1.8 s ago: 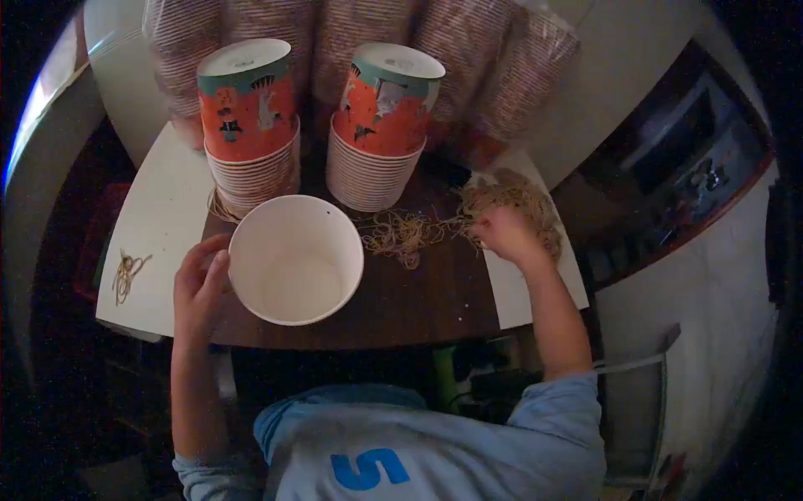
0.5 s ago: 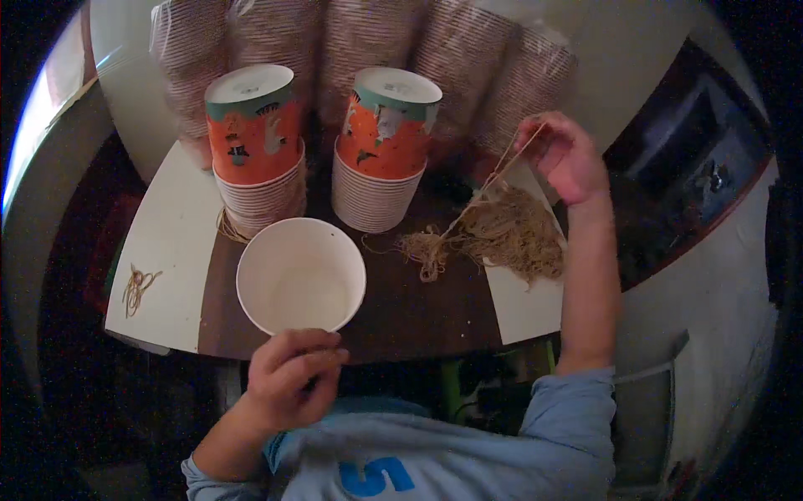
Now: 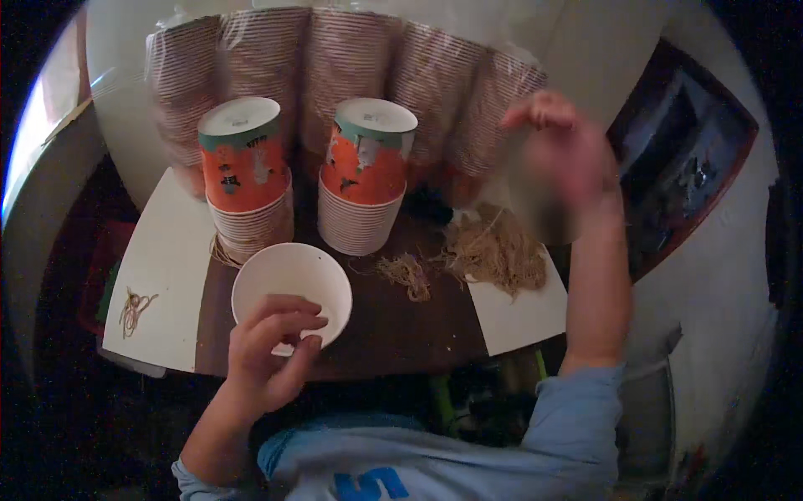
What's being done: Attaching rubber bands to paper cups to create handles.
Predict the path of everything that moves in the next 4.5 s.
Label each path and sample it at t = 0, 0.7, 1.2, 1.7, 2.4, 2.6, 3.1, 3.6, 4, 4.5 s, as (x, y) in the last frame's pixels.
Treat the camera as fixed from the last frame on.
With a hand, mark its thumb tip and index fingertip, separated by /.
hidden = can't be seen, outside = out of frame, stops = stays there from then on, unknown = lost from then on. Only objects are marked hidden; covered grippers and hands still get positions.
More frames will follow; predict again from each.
orange paper cup with white interior: (294, 291) (294, 291) (294, 291) (294, 291) (294, 291) (294, 291) (294, 291) (294, 291) (295, 299) (330, 322)
tan string strand: (440, 255) (379, 359) (353, 388) (352, 386) (351, 376) (348, 374) (346, 372) (348, 373) (358, 369) (326, 303)
left hand: (313, 340)/(318, 323) (334, 384)/(346, 391) (346, 395)/(358, 408) (336, 391)/(354, 396) (343, 405)/(340, 395) (342, 405)/(338, 398) (336, 406)/(333, 397) (337, 401)/(336, 393) (294, 250)/(299, 234) (281, 328)/(279, 311)
right hand: (548, 104)/(539, 114) (426, 335)/(429, 336) (354, 414)/(334, 380) (359, 385)/(354, 379) (360, 398)/(354, 391) (358, 399)/(353, 392) (351, 398)/(350, 390) (358, 394)/(353, 384) (366, 350)/(366, 346) (322, 308)/(323, 303)

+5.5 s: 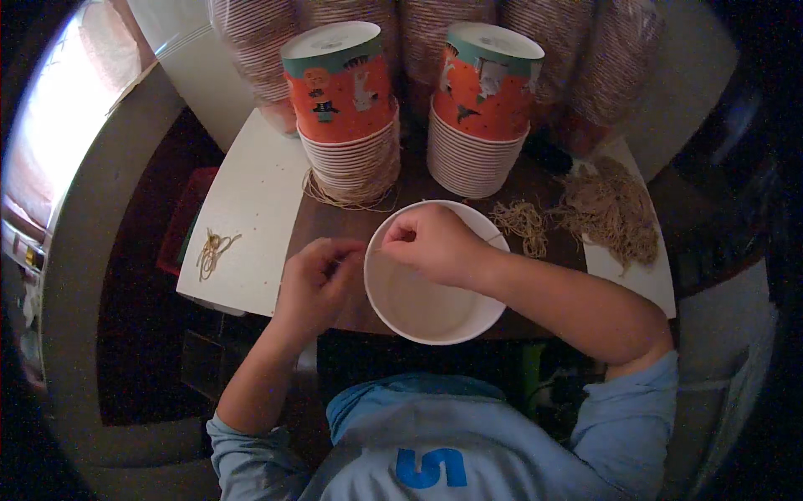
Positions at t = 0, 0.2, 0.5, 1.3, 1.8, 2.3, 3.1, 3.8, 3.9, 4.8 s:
orange paper cup with white interior: (437, 278) (439, 274) (439, 274) (439, 274) (439, 274) (439, 274) (439, 277) (439, 254) (434, 252) (424, 244)
tan string strand: (384, 248) (379, 249) (382, 255) (382, 260) (379, 257) (388, 251) (383, 249) (379, 257) (382, 261) (380, 226)
left hand: (356, 257)/(358, 250) (355, 251)/(358, 251) (370, 250)/(379, 268) (365, 280)/(371, 266) (367, 273)/(368, 260) (352, 247)/(355, 233) (358, 254)/(363, 240) (363, 266)/(365, 260) (359, 273)/(360, 270) (354, 255)/(355, 221)
right hand: (391, 251)/(395, 252) (392, 250)/(394, 249) (395, 257)/(395, 253) (385, 259)/(388, 267) (383, 256)/(388, 263) (389, 248)/(394, 252) (387, 246)/(391, 250) (382, 251)/(386, 254) (385, 246)/(387, 238) (408, 207)/(391, 199)

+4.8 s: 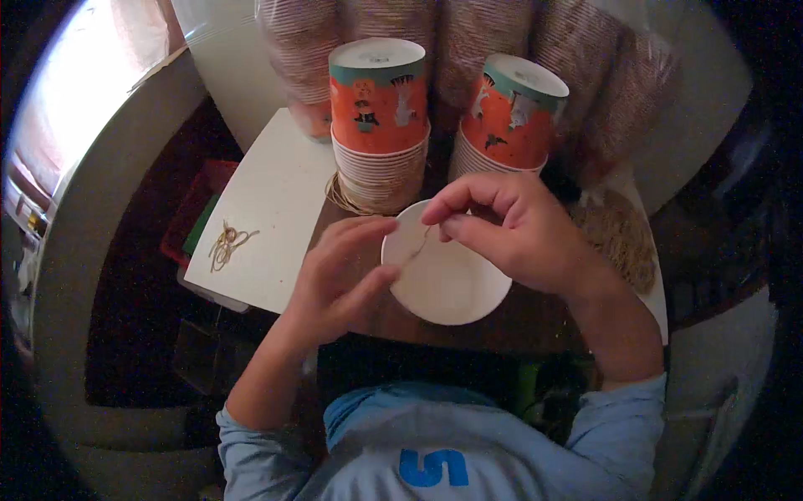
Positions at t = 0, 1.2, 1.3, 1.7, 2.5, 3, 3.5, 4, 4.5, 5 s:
tan string strand: (420, 244) (417, 362) (420, 359) (433, 361) (441, 368) (437, 367) (428, 328) (467, 312) (462, 317) (459, 311)
left hand: (386, 266)/(388, 235) (407, 370)/(414, 371) (407, 367)/(414, 371) (400, 355)/(417, 356) (424, 377)/(425, 374) (429, 374)/(426, 371) (407, 343)/(416, 329) (351, 292)/(354, 278) (349, 288)/(351, 276) (350, 282)/(352, 269)
right hand: (448, 229)/(432, 221) (429, 366)/(416, 352) (432, 355)/(427, 351) (447, 352)/(446, 349) (446, 371)/(441, 357) (442, 369)/(442, 360) (438, 328)/(440, 319) (393, 268)/(395, 267) (385, 269)/(387, 267) (381, 262)/(381, 260)

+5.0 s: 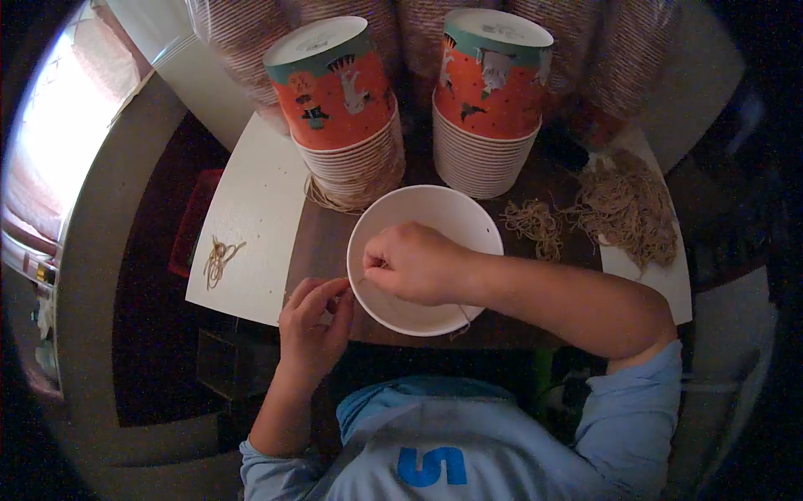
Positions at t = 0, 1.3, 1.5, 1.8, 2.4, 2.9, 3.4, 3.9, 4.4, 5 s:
orange paper cup with white interior: (424, 261) (428, 253) (431, 251) (436, 236) (436, 236) (436, 236) (436, 236) (436, 236) (442, 233) (433, 241)
tan string strand: (463, 312) (463, 305) (462, 302) (467, 298) (378, 283) (375, 286) (392, 275) (384, 269) (375, 267) (366, 272)
left hand: (346, 296)/(346, 283) (348, 293)/(349, 279) (350, 292)/(349, 278) (342, 288)/(342, 274) (369, 288)/(372, 287) (361, 295)/(363, 289) (359, 294)/(361, 284) (353, 279)/(352, 268) stops
right hand: (374, 272)/(376, 270) (372, 266)/(373, 266) (369, 265)/(374, 265) (377, 259)/(380, 258) (388, 282)/(391, 271) (382, 287)/(387, 282) (386, 284)/(384, 276) (389, 260)/(386, 258) (386, 260)/(384, 261) (378, 262)/(375, 262)

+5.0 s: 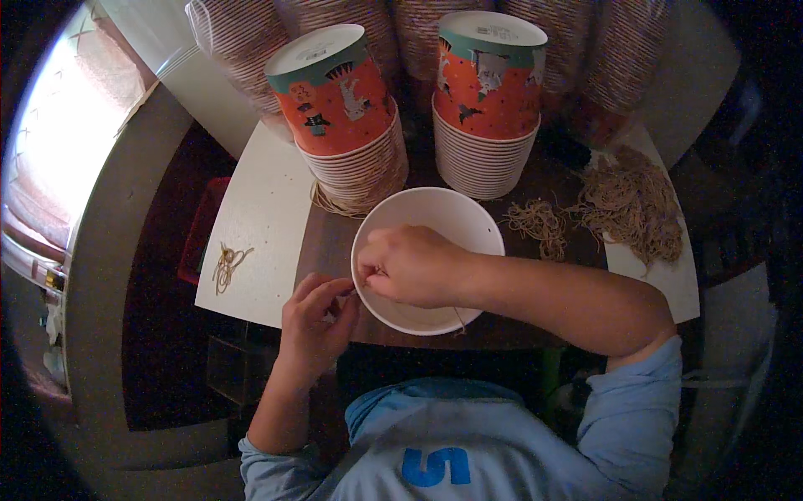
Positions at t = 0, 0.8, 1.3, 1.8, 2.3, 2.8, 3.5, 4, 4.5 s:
orange paper cup with white interior: (427, 262) (424, 252) (424, 252) (424, 252) (424, 252) (393, 222) (346, 244) stops
tan string strand: (360, 288) (375, 287) (395, 308) (404, 305) (408, 301) (404, 295) (389, 302) stops
left hand: (353, 297)/(350, 283) (358, 310)/(357, 307) (398, 347)/(395, 350) (413, 340)/(407, 333) (404, 328)/(399, 309) (400, 304)/(394, 292) (389, 314)/(393, 313) (378, 311)/(373, 303) (381, 315)/(373, 306)
right hand: (372, 279)/(370, 278) (388, 279)/(379, 265) (432, 352)/(423, 340) (419, 325)/(422, 319) (420, 324)/(419, 319) (425, 298)/(426, 293) (396, 308)/(386, 302) (398, 296)/(382, 297) (394, 297)/(385, 298)

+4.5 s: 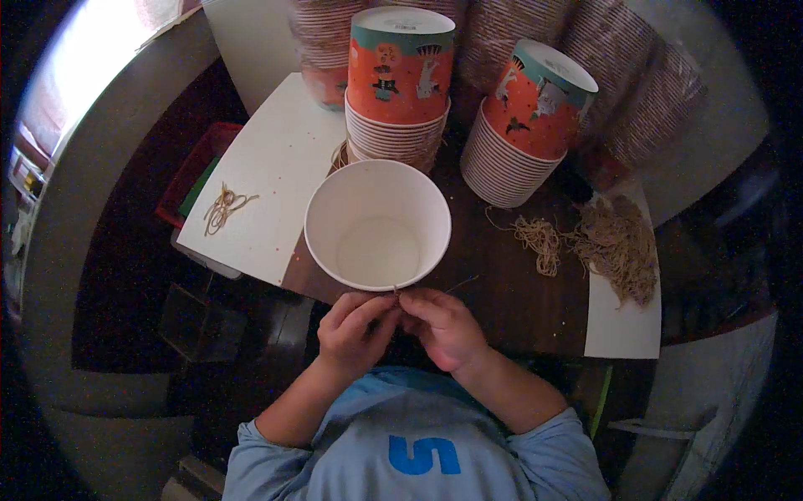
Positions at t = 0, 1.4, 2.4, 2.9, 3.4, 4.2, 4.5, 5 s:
orange paper cup with white interior: (378, 225) (363, 231) (399, 254) (480, 247) stops
tan string strand: (397, 298) (398, 303) (435, 343) (444, 306) (472, 307) (470, 316) (499, 310) (505, 302)
left hand: (391, 309)/(389, 298) (379, 313)/(388, 311) (408, 392)/(419, 384) (341, 355)/(347, 365) (395, 320)/(424, 342) (431, 380)/(439, 390) (399, 353)/(415, 367) (406, 361)/(410, 364)
right hand: (408, 294)/(398, 293) (414, 281)/(414, 278) (464, 301)/(463, 291) (546, 280)/(542, 238) (427, 353)/(426, 325) (446, 398)/(433, 359) (422, 368)/(418, 351) (422, 361)/(422, 351)

